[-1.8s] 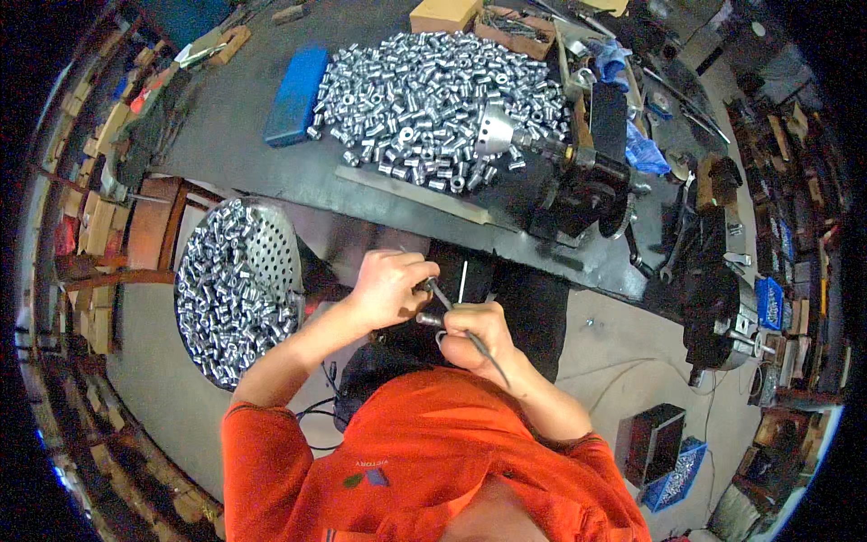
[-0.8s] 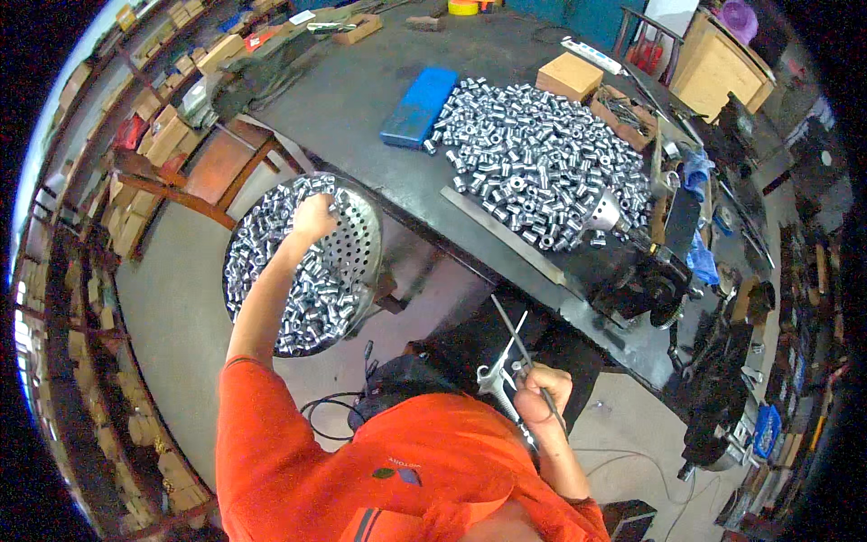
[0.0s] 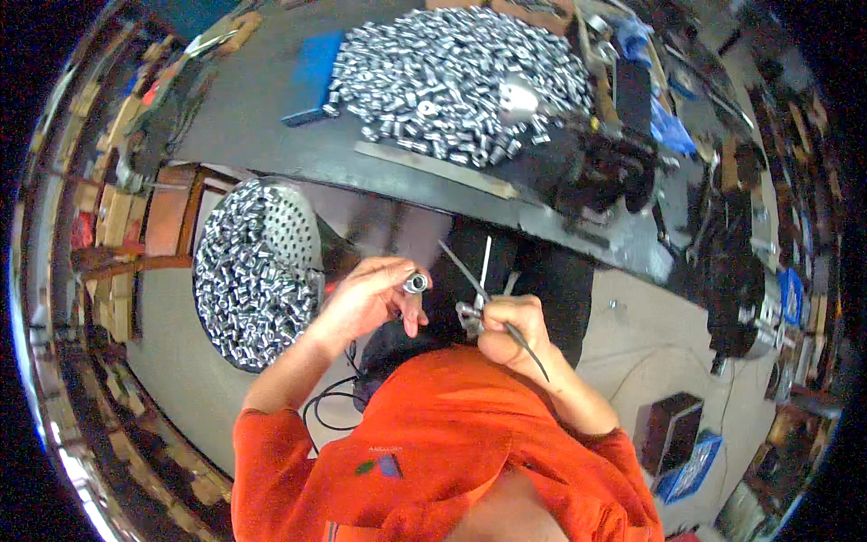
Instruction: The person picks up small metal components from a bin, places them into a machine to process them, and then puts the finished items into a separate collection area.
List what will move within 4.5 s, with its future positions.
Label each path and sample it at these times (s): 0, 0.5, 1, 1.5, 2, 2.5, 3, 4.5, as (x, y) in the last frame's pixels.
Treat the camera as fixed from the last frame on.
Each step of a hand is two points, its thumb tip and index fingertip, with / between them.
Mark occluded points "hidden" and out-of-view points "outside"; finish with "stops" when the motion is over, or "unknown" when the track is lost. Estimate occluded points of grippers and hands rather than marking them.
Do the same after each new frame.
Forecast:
thin metal hand file: (496, 306) (489, 304) (495, 305) (518, 305) (490, 320) (522, 300) (508, 297) (495, 302)
small metal plug gauge: (469, 312) (464, 302) (468, 301) (496, 305) (457, 319) (506, 308) (497, 303) (467, 303)
small steel sleeve: (416, 283) (444, 293) (455, 292) (421, 256) (425, 261) (425, 84) hidden hidden
small steel sleeve: hidden hidden hidden hidden hidden hidden (251, 221) (420, 267)
left hand: (401, 262)/(422, 281) (448, 304)/(453, 290) (457, 309)/(463, 292) (430, 266)/(434, 251) (422, 268)/(429, 248) (437, 108)/(433, 83) (257, 224)/(250, 220) (411, 251)/(427, 256)
right hand: (483, 336)/(508, 330) (476, 327)/(490, 324) (481, 323)/(500, 325) (504, 327)/(528, 330) (474, 345)/(498, 339) (519, 322)/(538, 331) (503, 324)/(526, 326) (484, 325)/(508, 326)

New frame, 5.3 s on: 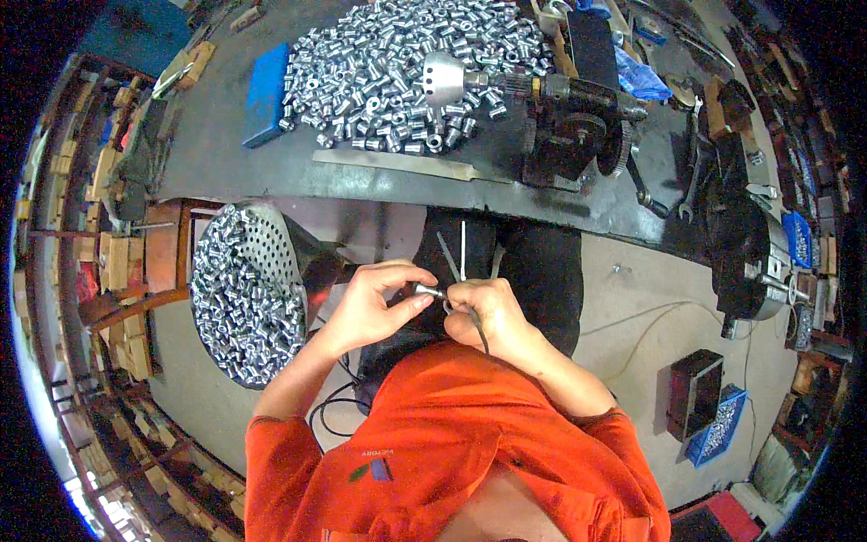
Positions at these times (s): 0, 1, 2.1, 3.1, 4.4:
thin metal hand file: (465, 291) (458, 302) (485, 291) (471, 291) (463, 294)
small metal plug gauge: (438, 294) (418, 298) (475, 302) (465, 302) (434, 303)
small steel sleeve: (421, 289) (413, 265) hidden hidden hidden
left hand: (429, 293)/(432, 278) (411, 271)/(414, 253) (230, 266)/(228, 258) (221, 279)/(218, 288) (368, 287)/(372, 268)
right hand: (452, 322)/(468, 316) (438, 318)/(461, 313) (481, 322)/(503, 320) (474, 309)/(497, 319) (455, 326)/(473, 317)

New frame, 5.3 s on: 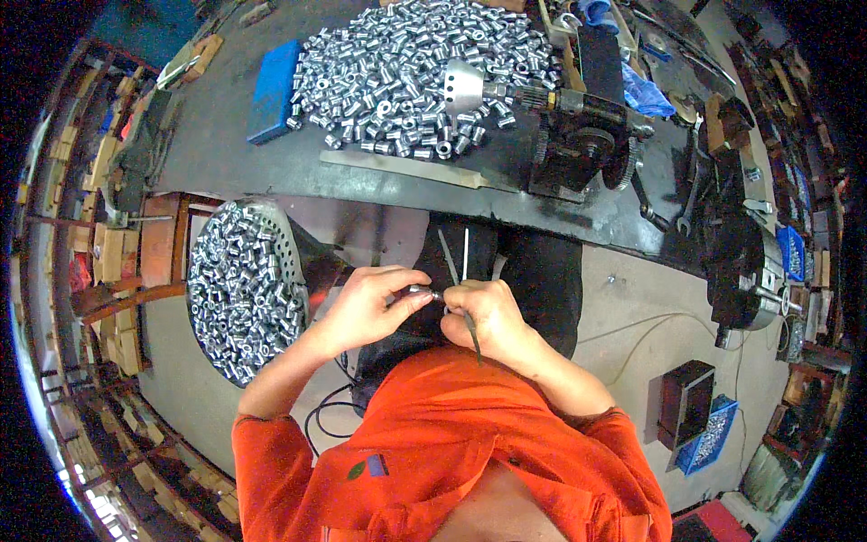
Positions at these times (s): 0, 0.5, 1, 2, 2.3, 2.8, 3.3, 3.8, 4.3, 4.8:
thin metal hand file: (461, 294) (469, 295) (476, 318) (483, 293) (484, 293) (483, 297) (471, 306) (464, 302) (485, 306) (461, 319)
small metal plug gauge: (438, 295) (443, 293) (455, 331) (472, 303) (469, 303) (467, 308) (441, 308) (437, 301) (457, 310) (425, 324)
small steel sleeve: (419, 290) (419, 282) (387, 257) hidden hidden hidden hidden hidden hidden hidden
small steel sleeve: hidden hidden hidden hidden hidden (272, 233) (398, 298) (420, 295) (386, 267) (398, 275)
left hand: (426, 296)/(426, 282) (424, 293)/(427, 278) (386, 265)/(390, 249) (255, 203)/(251, 183) (276, 228)/(264, 233) (280, 234)/(274, 237) (389, 281)/(406, 297) (424, 301)/(426, 285) (393, 273)/(392, 257) (401, 281)/(402, 263)
right hand: (453, 317)/(467, 314) (457, 321)/(481, 316) (467, 349)/(496, 339) (482, 317)/(503, 320) (478, 322)/(501, 320) (474, 327)/(501, 323) (458, 334)/(481, 325) (452, 326)/(465, 319) (471, 342)/(497, 329) (449, 346)/(474, 335)

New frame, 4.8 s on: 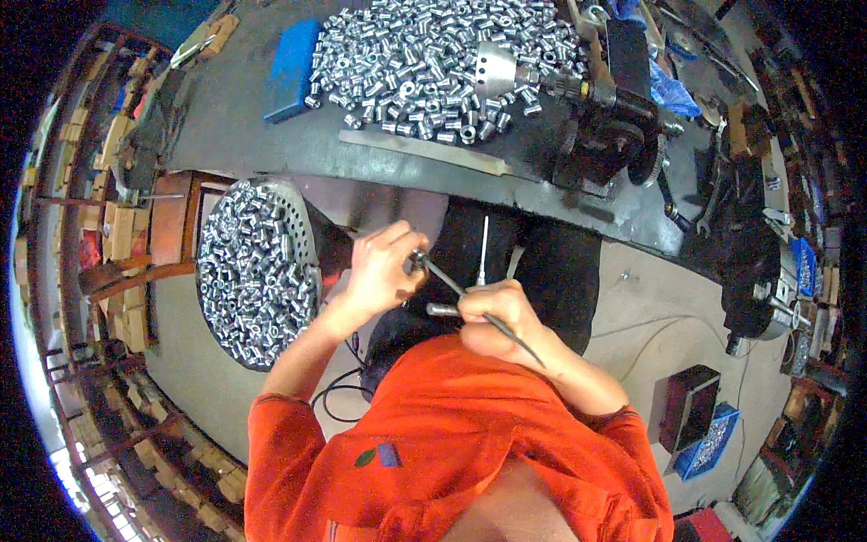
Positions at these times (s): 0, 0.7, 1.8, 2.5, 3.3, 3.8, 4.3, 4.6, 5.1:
thin metal hand file: (480, 308) (509, 294) (498, 298) (486, 285) (510, 298) (489, 309) (479, 300) (519, 292) (501, 293)
small metal plug gauge: (443, 310) (491, 303) (470, 303) (454, 284) (483, 309) (463, 323) (442, 293) (497, 304) (485, 300)
small steel sleeve: hidden hidden (305, 216) (432, 274) (398, 242) (397, 249) (435, 260) (427, 140) hidden
left hand: (419, 266)/(421, 247) (342, 127)/(334, 104) (314, 222)/(316, 219) (426, 262)/(434, 270) (404, 251)/(406, 234) (402, 254)/(403, 238) (433, 267)/(438, 247) (427, 149)/(425, 128) (285, 204)/(279, 193)
right hand: (466, 335)/(492, 325) (498, 325)/(520, 325) (485, 330)/(513, 324) (475, 311)/(495, 305) (495, 336)/(525, 326) (479, 346)/(508, 334) (461, 317)/(487, 310) (502, 324)/(527, 327) (492, 321)/(516, 320)

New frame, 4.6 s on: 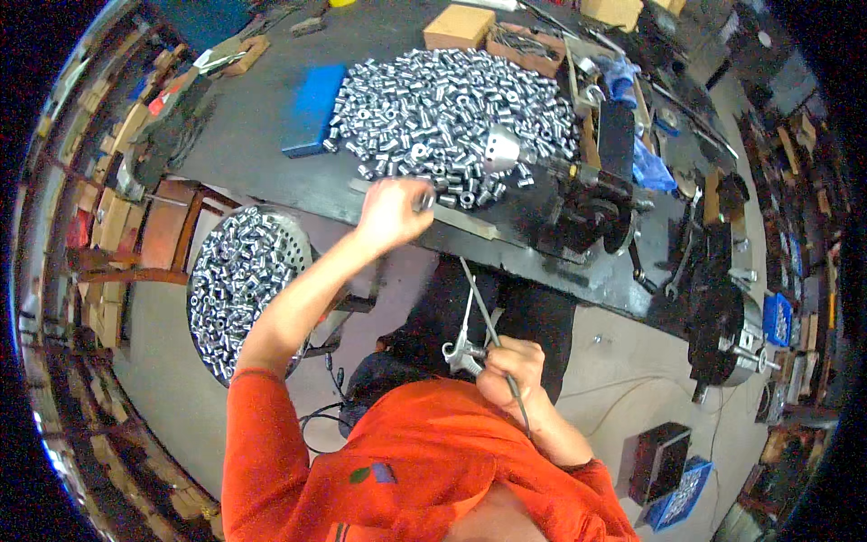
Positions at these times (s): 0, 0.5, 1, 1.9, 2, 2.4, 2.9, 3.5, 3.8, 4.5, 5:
thin metal hand file: (497, 343) (480, 343) (483, 342) (468, 344) (467, 341) (463, 337) (481, 335) (469, 349) (468, 346) (486, 339) (487, 342)
small metal plug gauge: (477, 352) (465, 349) (466, 346) (441, 343) (438, 339) (437, 334) (456, 329) (443, 350) (437, 339) (473, 343) (471, 342)
small steel sleeve: hidden hidden (290, 255) (405, 317) (411, 321) (422, 326) (403, 298) (400, 301) (425, 292) hidden hidden
left hand: (424, 209)/(424, 189) (287, 240)/(282, 229) (290, 261)/(285, 257) (392, 302)/(412, 311) (398, 305)/(419, 319) (422, 334)/(428, 320) (412, 310)/(414, 295) (398, 308)/(404, 292) (421, 299)/(428, 279) (276, 244)/(278, 234) (289, 284)/(281, 285)
right hand: (480, 371)/(503, 374) (471, 368)/(492, 368) (469, 365)/(491, 366) (453, 369)/(475, 364) (452, 368)/(473, 361) (447, 359)/(460, 353) (465, 361)/(486, 357) (455, 370)/(478, 367) (449, 363)/(472, 358) (482, 356)/(501, 363) (475, 363)/(497, 365)

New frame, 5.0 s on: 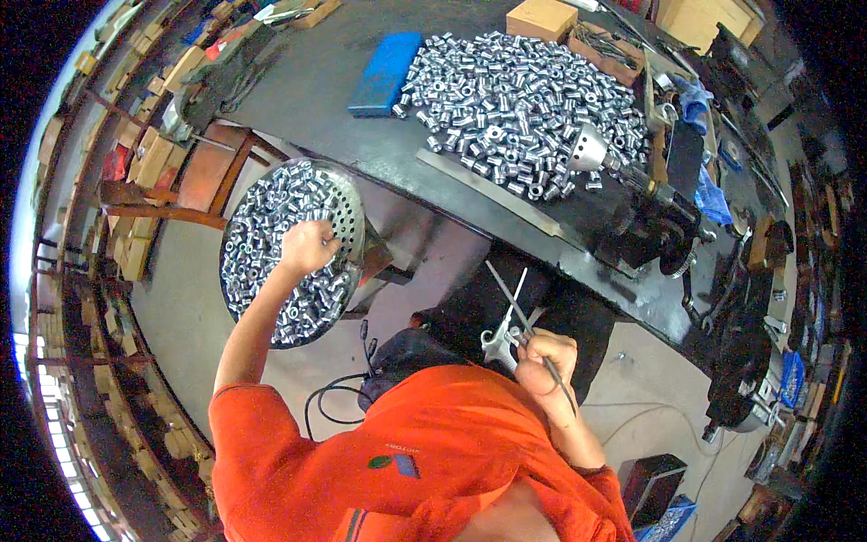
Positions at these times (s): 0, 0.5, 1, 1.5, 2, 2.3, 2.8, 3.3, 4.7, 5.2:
thin metal hand file: (535, 339) (521, 341) (510, 330) (534, 336) (499, 345) (532, 330) (530, 334) (529, 337) (514, 332) (532, 356)
small metal plug gauge: (519, 336) (494, 334) (488, 323) (511, 333) (466, 327) (509, 337) (514, 339) (513, 340) (492, 322) (506, 360)
small steel sleeve: (329, 240) (457, 297) (479, 314) (448, 270) (464, 292) (488, 215) hidden hidden hidden hidden
small steel sleeve: hidden hidden hidden hidden hidden hidden hidden (328, 216) (481, 311) (448, 270)
left hand: (337, 241)/(328, 240) (450, 282)/(468, 294) (479, 322)/(487, 307) (453, 279)/(460, 262) (456, 300)/(469, 281) (487, 219)/(496, 200) (360, 181)/(354, 167) (331, 220)/(323, 218) (481, 321)/(486, 307) (449, 279)/(457, 265)
right hand: (519, 358)/(539, 364) (499, 363)/(524, 362) (492, 351)/(507, 348) (509, 366)/(535, 365) (478, 361)/(498, 355) (511, 357)/(524, 356) (516, 360)/(535, 364) (510, 359)/(532, 366) (495, 350)/(510, 349) (514, 386)/(540, 382)

